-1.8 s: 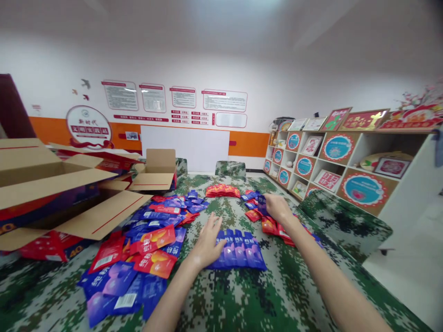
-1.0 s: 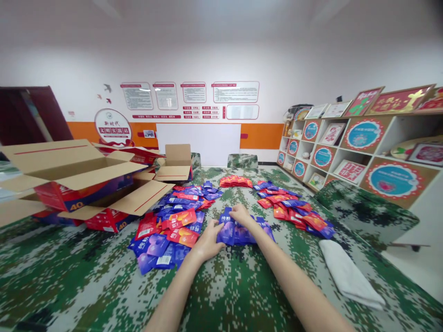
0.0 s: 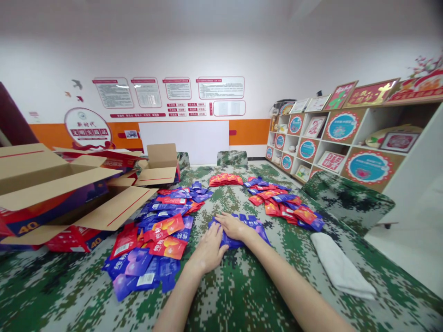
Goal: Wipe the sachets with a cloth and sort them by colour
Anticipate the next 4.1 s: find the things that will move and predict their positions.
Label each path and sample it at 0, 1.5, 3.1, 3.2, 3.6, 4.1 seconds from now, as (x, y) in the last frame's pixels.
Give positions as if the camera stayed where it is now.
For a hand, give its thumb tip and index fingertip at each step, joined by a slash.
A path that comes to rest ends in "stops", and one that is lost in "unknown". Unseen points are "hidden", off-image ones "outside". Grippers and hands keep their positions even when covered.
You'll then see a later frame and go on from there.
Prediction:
purple sachet: hidden (229, 223) (230, 229) (229, 229) (231, 234) (230, 233)
left hand: (227, 247)/(225, 228) (218, 215)/(227, 215) (222, 247)/(224, 229) (222, 248)/(225, 231) (229, 248)/(231, 229) (228, 247)/(232, 233)
right hand: (222, 225)/(215, 218) (239, 226)/(227, 213) (229, 216)/(231, 218) (230, 217)/(229, 218) (228, 226)/(224, 216) (228, 228)/(224, 219)

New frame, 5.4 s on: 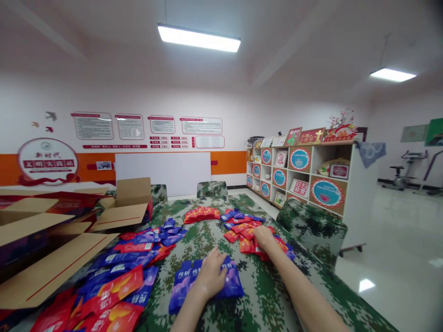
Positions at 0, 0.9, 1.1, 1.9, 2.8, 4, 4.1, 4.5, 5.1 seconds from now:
purple sachet: hidden (225, 252) (218, 274) (217, 240) (215, 279) (214, 273) stops
left hand: (224, 271)/(228, 255) (212, 255)/(218, 257) unknown

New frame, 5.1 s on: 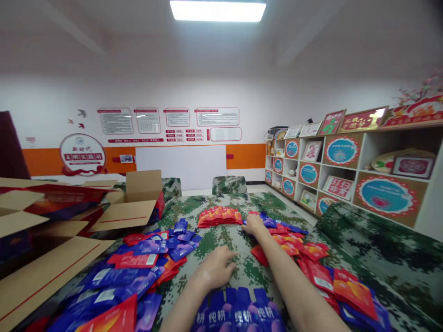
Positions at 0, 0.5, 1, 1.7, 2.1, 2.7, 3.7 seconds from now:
purple sachet: (246, 222) (244, 238) (241, 278) outside outside outside outside
left hand: (235, 265)/(239, 257) (235, 270)/(240, 261) (223, 271)/(224, 276) (222, 259)/(224, 251) (245, 298)/(239, 279) outside outside
right hand: (243, 226)/(247, 220) (245, 227)/(244, 230) (264, 265)/(268, 285) outside/(245, 305) unknown

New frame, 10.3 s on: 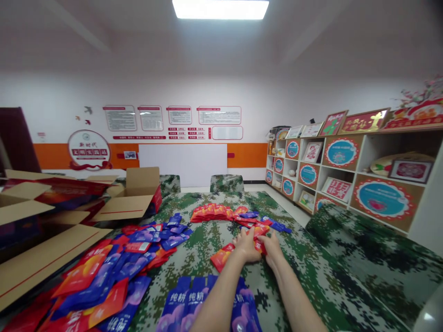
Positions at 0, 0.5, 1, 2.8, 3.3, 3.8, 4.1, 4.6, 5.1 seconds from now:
bunch of mostly red sachets: (260, 238) (271, 247) (230, 232) (171, 235) stops
bunch of red and purple sachets: hidden hidden hidden (257, 229) (257, 229) (264, 245) (270, 257) (267, 257) (259, 243)
red sachet: (222, 256) (222, 256) (222, 256) (222, 256) (227, 251) (236, 253) (239, 251) (217, 247) (217, 247)
left hand: (259, 259)/(253, 226) (273, 266)/(269, 232) (231, 250)/(229, 216) (216, 261)/(217, 233) (221, 264)/(223, 245) (232, 269)/(233, 248) (240, 271)/(236, 238) (264, 257)/(248, 226) (256, 269)/(255, 233)

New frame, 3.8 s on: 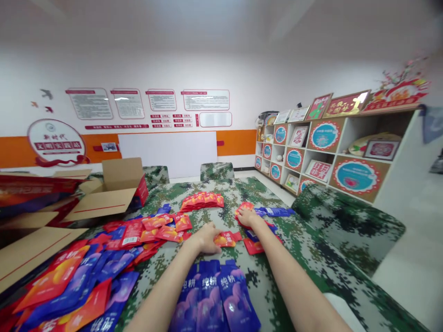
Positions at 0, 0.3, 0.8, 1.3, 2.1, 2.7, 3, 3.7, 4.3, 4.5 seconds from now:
bunch of red and purple sachets: (253, 228) (259, 239) (257, 239) (248, 227) (240, 218) (143, 224) (109, 232) (123, 234) stops
red sachet: (226, 239) (230, 236) (207, 235) (207, 235) (207, 235) (207, 235) (207, 235) (207, 235) (216, 236) (216, 235)
left hand: (223, 254)/(223, 234) (231, 254)/(226, 224) (254, 239)/(238, 211) (246, 251)/(244, 217) (234, 227)/(239, 214) (138, 230)/(154, 210) (105, 240)/(125, 219) (121, 249)/(132, 224) (213, 239)/(217, 221) (214, 241)/(215, 228)

